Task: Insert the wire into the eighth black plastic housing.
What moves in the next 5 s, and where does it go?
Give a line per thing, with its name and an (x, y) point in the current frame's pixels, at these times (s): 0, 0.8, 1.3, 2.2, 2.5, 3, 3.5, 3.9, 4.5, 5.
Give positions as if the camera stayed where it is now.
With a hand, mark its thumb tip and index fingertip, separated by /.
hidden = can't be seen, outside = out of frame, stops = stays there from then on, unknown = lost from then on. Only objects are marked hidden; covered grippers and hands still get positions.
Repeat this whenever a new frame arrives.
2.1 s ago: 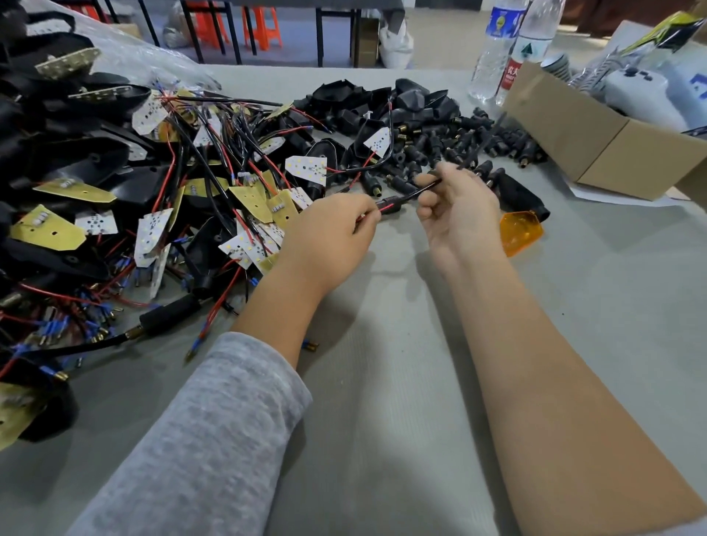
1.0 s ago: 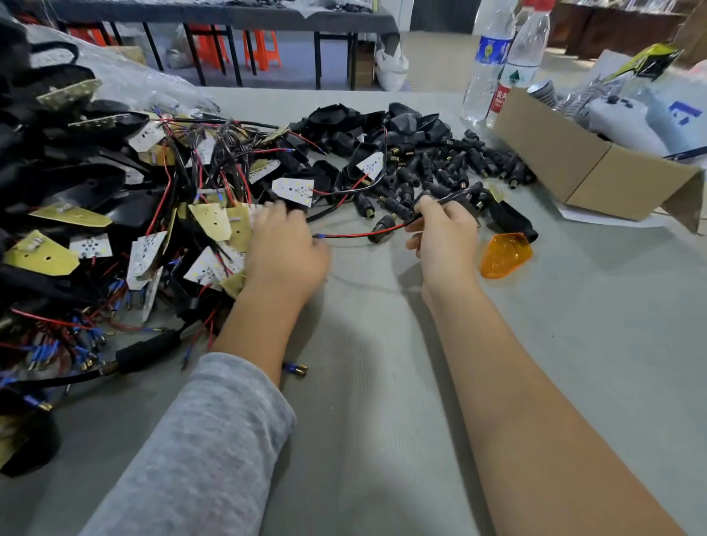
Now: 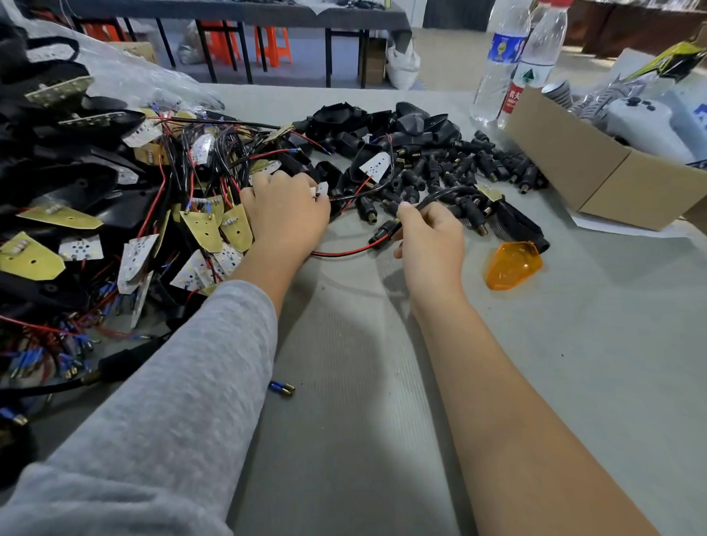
white LED board with black and red wire: (411, 212) (405, 216) (403, 211) (401, 213) (425, 204) (444, 202) (426, 206) (420, 203) (420, 207) (437, 210)
black plastic housing: (309, 177) (328, 222) (336, 204) (270, 174) (274, 181) (325, 216) (333, 226) (332, 231) (321, 226) (299, 217)
left hand: (320, 187)/(311, 185) (308, 217)/(317, 224) (320, 199)/(330, 190) (266, 159)/(283, 165) (279, 186)/(276, 157) (327, 211)/(332, 226) (336, 221)/(336, 231) (324, 226)/(342, 220) (323, 218)/(339, 218) (300, 214)/(306, 201)
right hand: (407, 201)/(412, 227) (407, 201)/(417, 230) (374, 213)/(378, 217) (378, 212)/(362, 220) (412, 197)/(392, 198) (434, 186)/(414, 201) (400, 199)/(387, 218) (392, 196)/(380, 214) (386, 192)/(363, 206) (389, 194)/(370, 206)

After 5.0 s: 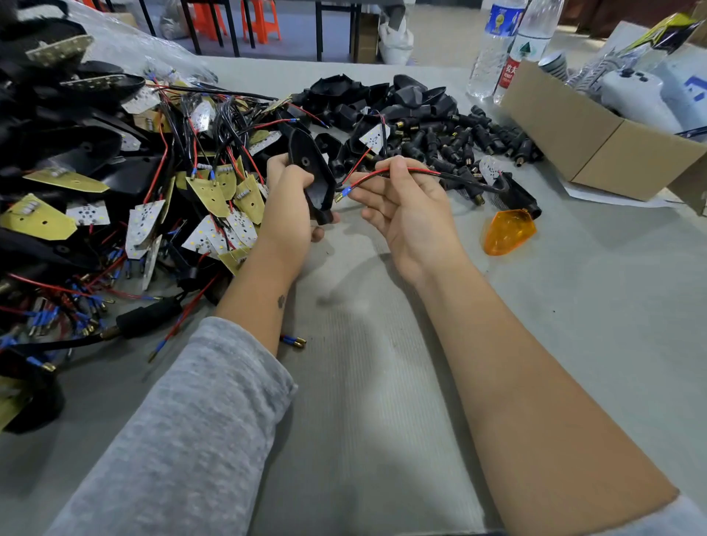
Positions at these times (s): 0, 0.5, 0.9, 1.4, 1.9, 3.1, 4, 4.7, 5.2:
white LED board with black and red wire: (440, 175) (427, 172) (425, 173) (432, 174) (443, 183) (446, 192) (406, 171) (386, 173) (374, 176)
black plastic housing: (313, 172) (314, 171) (324, 169) (344, 163) (367, 167) (377, 169) (366, 177) (364, 186) (362, 190)
left hand: (304, 181)/(311, 168) (299, 174)/(311, 161) (310, 165)/(325, 171) (336, 166)/(326, 176) (334, 196)/(345, 164) (333, 185)/(344, 178) (311, 167)/(316, 167) (332, 164)/(344, 162) (313, 166)/(335, 160)
right hand: (392, 159)/(375, 170) (374, 177)/(363, 187) (371, 182)/(363, 193) (380, 176)/(371, 187) (381, 176)/(363, 189) (387, 171)/(363, 182) (418, 163)/(403, 168) (390, 164)/(378, 170) (406, 170)/(398, 176)

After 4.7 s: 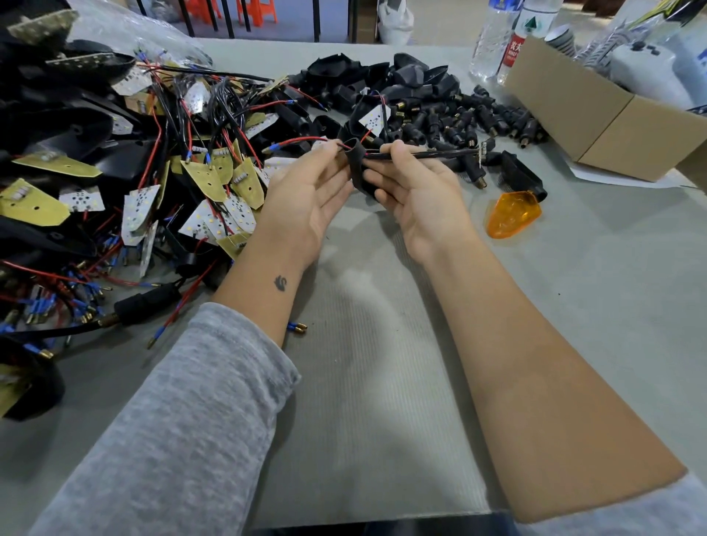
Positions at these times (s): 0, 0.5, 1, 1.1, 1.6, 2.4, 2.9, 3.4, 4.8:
white LED board with black and red wire: (387, 154) (375, 157) (390, 170) (390, 169) (325, 164) (277, 148) (277, 152) (261, 157) (237, 151)
black plastic housing: (365, 168) (362, 172) (358, 174) (357, 173) (366, 172) (341, 149) (351, 164) (361, 174) (366, 175)
left hand: (331, 146)/(343, 143) (312, 148)/(334, 141) (333, 159)/(342, 146) (332, 161)/(349, 152) (343, 156)/(358, 151) (265, 143)/(292, 136) (312, 155)/(315, 149) (327, 156)/(333, 150) (293, 147)/(304, 158)
right hand: (391, 145)/(378, 151) (408, 150)/(399, 158) (373, 169)/(369, 165) (375, 167)/(369, 164) (374, 156)/(373, 167) (390, 139)/(397, 153) (401, 163)/(397, 164) (382, 157)/(373, 176) (356, 163)/(368, 171)

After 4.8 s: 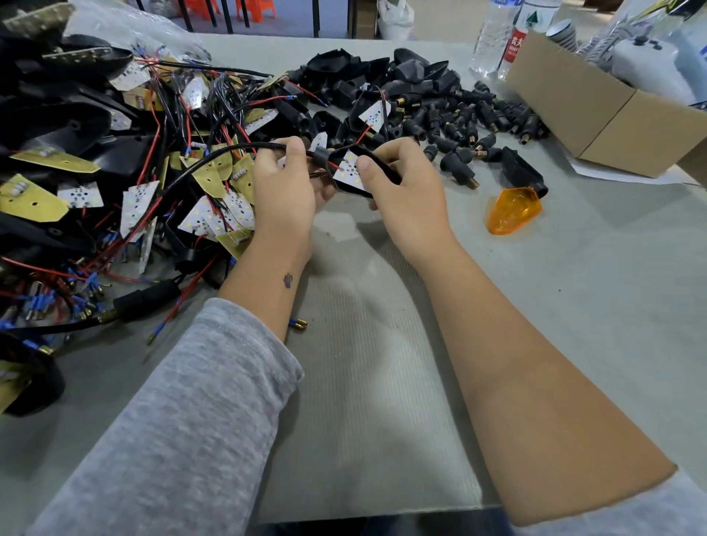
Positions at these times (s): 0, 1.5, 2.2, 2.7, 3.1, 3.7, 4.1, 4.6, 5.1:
white LED board with black and red wire: (237, 147) (409, 130) (387, 133) (346, 158) (337, 178) (309, 253) (314, 277) stops
black plastic housing: (367, 171) (375, 261) (398, 280) (408, 293) (421, 300) (351, 373) stops
black rubber stalk with threaded tip: (457, 168) (457, 168) (457, 168) (457, 168) (457, 168) (457, 168) (453, 163) (421, 170) (379, 175)
left hand: (294, 143)/(304, 154) (378, 171)/(392, 217) (336, 149)/(361, 161) (254, 122)/(284, 113) (238, 132)/(269, 133) (300, 136)/(325, 151) (334, 161)/(345, 165) (366, 181)/(365, 188) (360, 169)/(367, 178)
right hand: (357, 159)/(369, 167) (407, 141)/(396, 159) (393, 151)/(384, 168) (360, 172)/(357, 194) (360, 195)/(364, 217) (381, 183)/(373, 199) (438, 183)/(446, 175) (417, 180)/(408, 161) (383, 149)/(382, 159)

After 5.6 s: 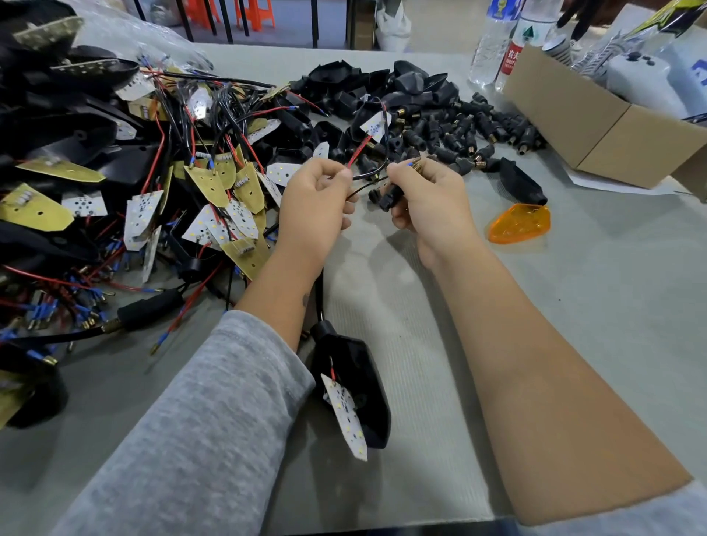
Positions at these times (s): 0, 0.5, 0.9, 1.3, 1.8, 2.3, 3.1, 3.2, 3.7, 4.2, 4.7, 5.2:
white LED board with black and red wire: (320, 287) (320, 286) (321, 286) (321, 285) (321, 285) (321, 284) (323, 286) (323, 286) (323, 280) (339, 268) (345, 270) (340, 266)
black rubber stalk with threaded tip: (391, 197) (412, 184) (426, 171) (424, 170) (426, 168) (421, 170) (384, 177) (382, 176) (377, 175) (386, 172) (384, 179) (379, 184)
left hand: (344, 172)/(350, 178) (368, 177)/(367, 178) (367, 171)/(369, 175) (368, 171)/(368, 177) (367, 171)/(369, 177) (364, 168)/(365, 176) (348, 167)/(354, 189) (349, 168)/(349, 191) (324, 187)/(331, 176) (360, 185)/(341, 172) (353, 183)/(339, 167) (290, 135)/(317, 133)
right hand: (389, 169)/(391, 178) (392, 170)/(398, 173) (424, 154)/(419, 163) (425, 151)/(418, 160) (427, 149)/(417, 159) (423, 151)/(429, 148) (384, 166)/(387, 141) (382, 167)/(392, 141) (377, 176)/(392, 146) (394, 153)/(392, 153) (416, 152)/(376, 157) (409, 153)/(375, 169)

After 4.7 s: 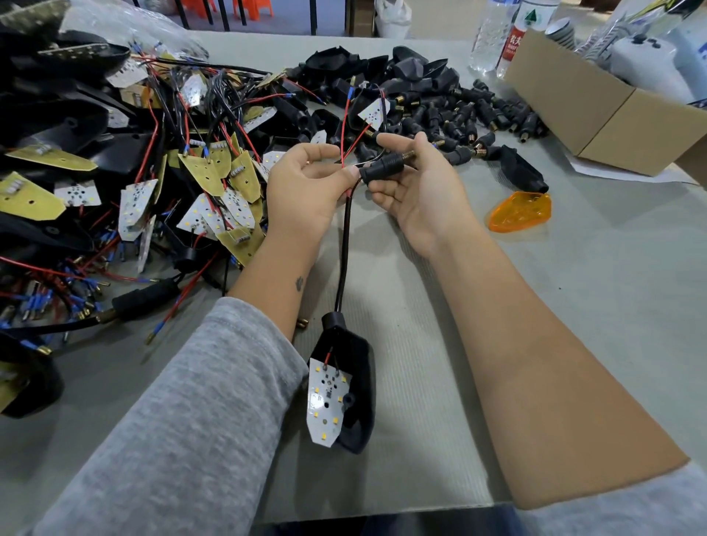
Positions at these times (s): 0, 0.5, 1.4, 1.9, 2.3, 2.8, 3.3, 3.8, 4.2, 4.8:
white LED board with black and red wire: (344, 260) (338, 256) (377, 245) (376, 253) (375, 254) (373, 252) (379, 254) (381, 256) (372, 254) (373, 253)
black rubber stalk with threaded tip: (382, 167) (377, 172) (404, 159) (396, 161) (394, 161) (390, 158) (387, 166) (388, 161) stops
left hand: (351, 171)/(337, 155) (286, 122)/(313, 120) (353, 145)/(356, 164) (350, 147)/(352, 167) (349, 147)/(351, 172) (346, 146)/(348, 175) (354, 153)/(355, 177) (358, 153)/(360, 177) (351, 150)/(358, 169) (349, 152)/(346, 175)
right hand: (415, 139)/(374, 145) (408, 141)/(373, 157) (435, 144)/(402, 146) (425, 140)/(390, 147) (424, 140)/(390, 147) (423, 139)/(389, 144) (385, 153)/(389, 151) (381, 155)/(385, 149) (368, 164)/(373, 153) (375, 156)/(382, 152)

